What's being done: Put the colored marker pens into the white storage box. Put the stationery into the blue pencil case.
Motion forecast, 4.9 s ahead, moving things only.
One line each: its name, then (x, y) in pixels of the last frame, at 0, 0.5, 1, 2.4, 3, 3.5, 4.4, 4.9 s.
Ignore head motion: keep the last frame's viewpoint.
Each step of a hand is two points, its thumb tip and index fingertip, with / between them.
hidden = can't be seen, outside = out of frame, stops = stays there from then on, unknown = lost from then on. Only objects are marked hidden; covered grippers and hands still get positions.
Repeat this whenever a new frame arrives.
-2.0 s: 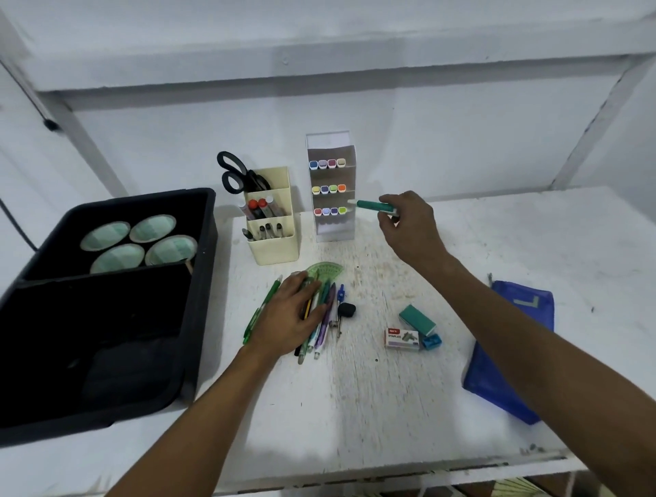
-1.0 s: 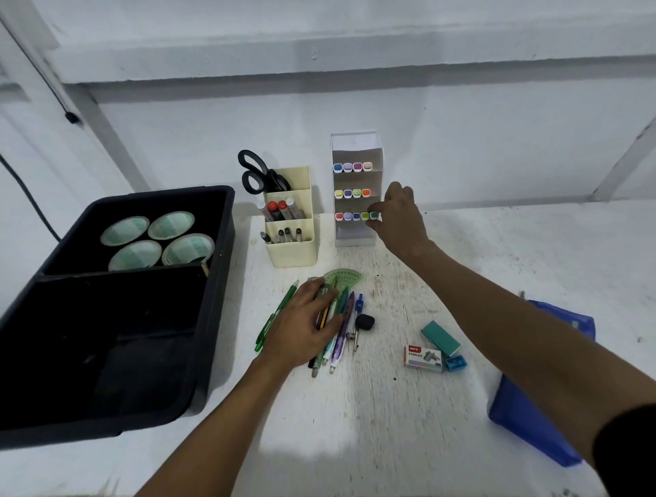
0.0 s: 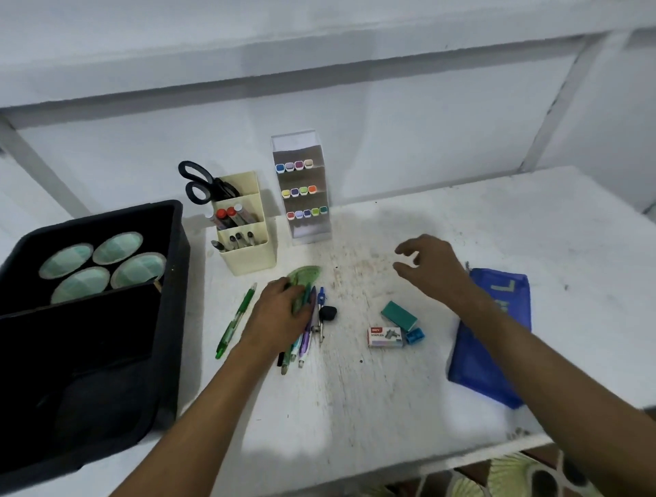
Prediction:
blue pencil case: (490, 336) (498, 337) (481, 329) (395, 282) (375, 284) (373, 274) stops
clear ruler: hidden hidden hidden (260, 343) (268, 315) (271, 294) (367, 270) (365, 273)
green ballpoint pen: (236, 321) (236, 321) (236, 321) (236, 321) (236, 321) (236, 321) (236, 321) (247, 302)
teal pen: (302, 323) (305, 305) (304, 306) hidden (299, 320) stops
left hand: (309, 300)/(304, 298) (310, 303)/(308, 300) (308, 305)/(307, 297) (313, 295)/(302, 277) (266, 359)/(253, 353) (264, 320)/(269, 316) (330, 263)/(332, 267) (238, 320)/(238, 321)
right hand: (394, 266)/(396, 253) (464, 320)/(482, 319) (455, 313)/(469, 315) (390, 254)/(385, 242) (371, 259)/(367, 248) (367, 251)/(364, 242) (368, 246)/(365, 238) (367, 253)/(362, 244)

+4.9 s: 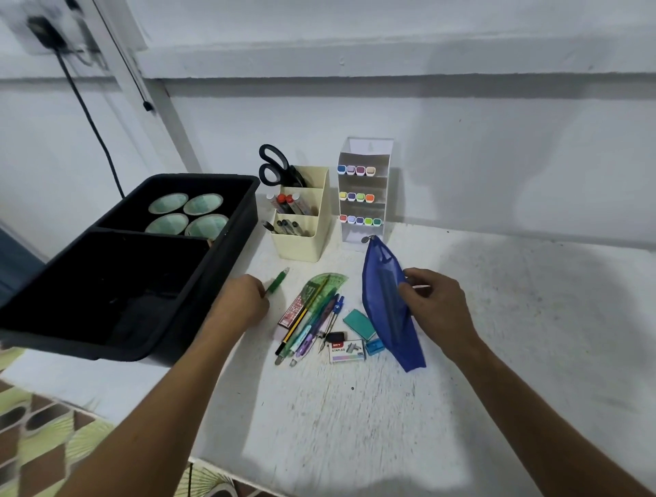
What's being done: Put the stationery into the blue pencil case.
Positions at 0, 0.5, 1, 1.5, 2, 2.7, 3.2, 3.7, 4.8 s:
green ballpoint pen: (274, 285) (361, 286) (387, 303) (388, 305) (389, 305) (390, 316) (388, 307) stops
pale green and white pen: (299, 326) (299, 326) (299, 326) (299, 326) (304, 321) (378, 292) (398, 303) stops
teal pen: (313, 321) (313, 321) (313, 321) (313, 321) (313, 321) (313, 321) (313, 321) (316, 316) (396, 315)
left hand: (261, 298)/(263, 299) (367, 279)/(358, 291) (365, 270)/(363, 282) (293, 325)/(303, 326) (291, 344)/(289, 329) (383, 293)/(375, 300) (313, 306)/(315, 304) (321, 335)/(304, 324) (309, 300)/(312, 303)

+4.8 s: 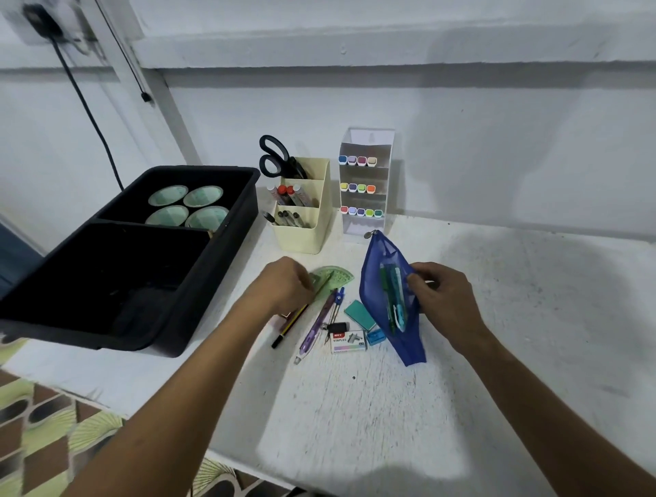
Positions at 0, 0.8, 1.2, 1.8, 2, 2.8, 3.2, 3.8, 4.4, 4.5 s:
yellow and black pencil: (298, 314) (292, 309) (354, 283) (390, 282) (390, 282) (387, 284) (388, 283) (392, 282) stops
pink pencil lead case: (280, 321) (280, 321) (280, 321) (295, 300) (299, 296) (277, 287) (298, 256) (390, 266) (387, 286) (386, 286)
left hand: (310, 291)/(313, 294) (278, 324)/(260, 312) (346, 291)/(334, 297) (367, 269)/(362, 267) (304, 276)/(303, 265) (272, 301)/(266, 298) (301, 267)/(291, 246) (402, 278)/(391, 283) (320, 317)/(317, 319) (320, 317)/(319, 321)

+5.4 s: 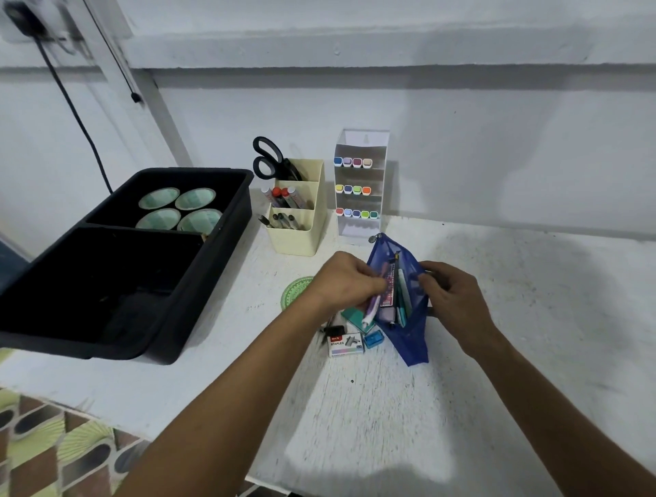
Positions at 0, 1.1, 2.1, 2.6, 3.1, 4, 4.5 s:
blue drawing compass: hidden (329, 288) (410, 293) (411, 292) stops
small black sharpener: (334, 331) (334, 331) (334, 331) (337, 329) (364, 321) (411, 305) (409, 306)
small blue sharpener: (373, 338) (373, 338) (373, 338) (373, 338) (373, 338) (377, 337) (368, 320)
left hand: (383, 286)/(382, 289) (330, 291)/(328, 291) (331, 279)/(329, 270) (355, 359)/(344, 330) (345, 296)/(342, 297) (377, 351)/(372, 332) (362, 323)/(362, 324)
right hand: (423, 273)/(416, 264) (431, 270)/(423, 264) (431, 272)/(424, 264) (430, 272)/(423, 265) (430, 271)/(422, 264) (446, 276)/(438, 267) (441, 273)/(433, 266)

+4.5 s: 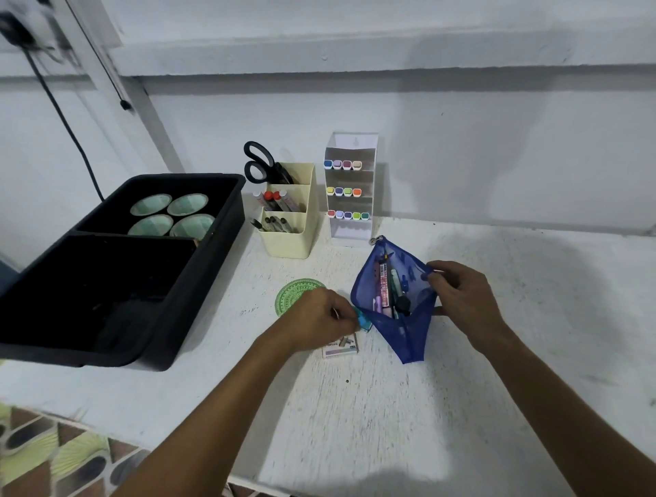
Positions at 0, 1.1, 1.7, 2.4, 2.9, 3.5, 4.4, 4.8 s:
blue pencil case: (396, 298) (392, 298) (392, 299) (393, 299) (394, 291) (397, 307) (406, 293) (394, 271)
green protractor: (296, 294) (306, 290) (345, 260) (391, 281) (388, 275) (392, 288) hidden hidden
left hand: (356, 323)/(356, 324) (309, 302)/(288, 289) (342, 253)/(337, 257) (371, 259)/(357, 248) (366, 239)/(369, 239) (377, 238)/(378, 241) (344, 301)/(346, 298) (337, 252)/(341, 255)
right hand: (432, 271)/(424, 264) (425, 272)/(418, 265) (425, 272)/(419, 266) (426, 272)/(421, 265) (399, 245)/(395, 233) (388, 244)/(375, 243) (458, 245)/(454, 249) (471, 249)/(455, 250)

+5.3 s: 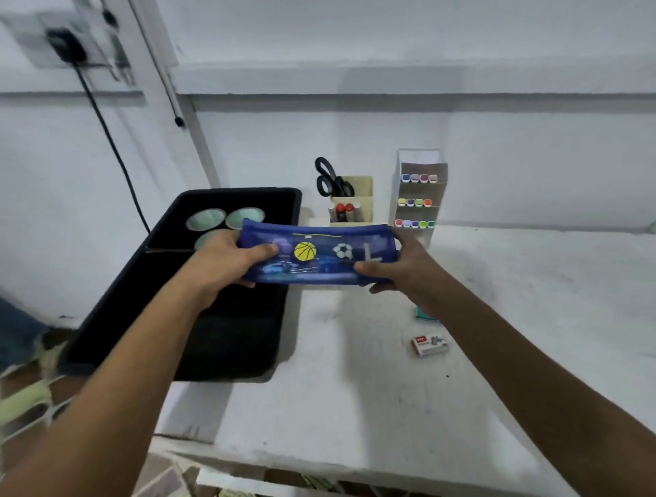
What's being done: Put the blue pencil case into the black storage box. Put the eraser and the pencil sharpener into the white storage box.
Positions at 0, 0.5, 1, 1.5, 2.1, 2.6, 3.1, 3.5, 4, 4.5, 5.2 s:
blue pencil case: (319, 254) (192, 291) (201, 318) stops
white and red small box: (429, 345) (429, 345) (429, 345) (429, 345) (429, 345) (426, 342) (394, 319) (390, 320) (386, 315) (381, 310) (404, 249)
teal eraser box: (424, 314) (424, 314) (424, 314) (424, 314) (424, 314) (429, 312) (437, 317) (439, 318) (437, 317) (447, 310) (425, 251)
left hand: (278, 247)/(274, 241) (155, 328)/(151, 267) (147, 346)/(172, 299) (187, 329)/(203, 301) (324, 269)/(331, 246) (431, 358)/(418, 330) (403, 338)/(399, 292) (395, 338)/(392, 315) (404, 331)/(382, 292) (396, 325)/(377, 307) (410, 253)/(401, 247)
right hand: (357, 271)/(370, 235) (223, 319)/(235, 254) (235, 341)/(243, 304) (221, 330)/(217, 313) (347, 281)/(348, 254) (440, 325)/(432, 297) (435, 333)/(417, 299) (444, 335)/(427, 303) (430, 328)/(432, 297) (441, 319)/(455, 295) (427, 258)/(436, 245)

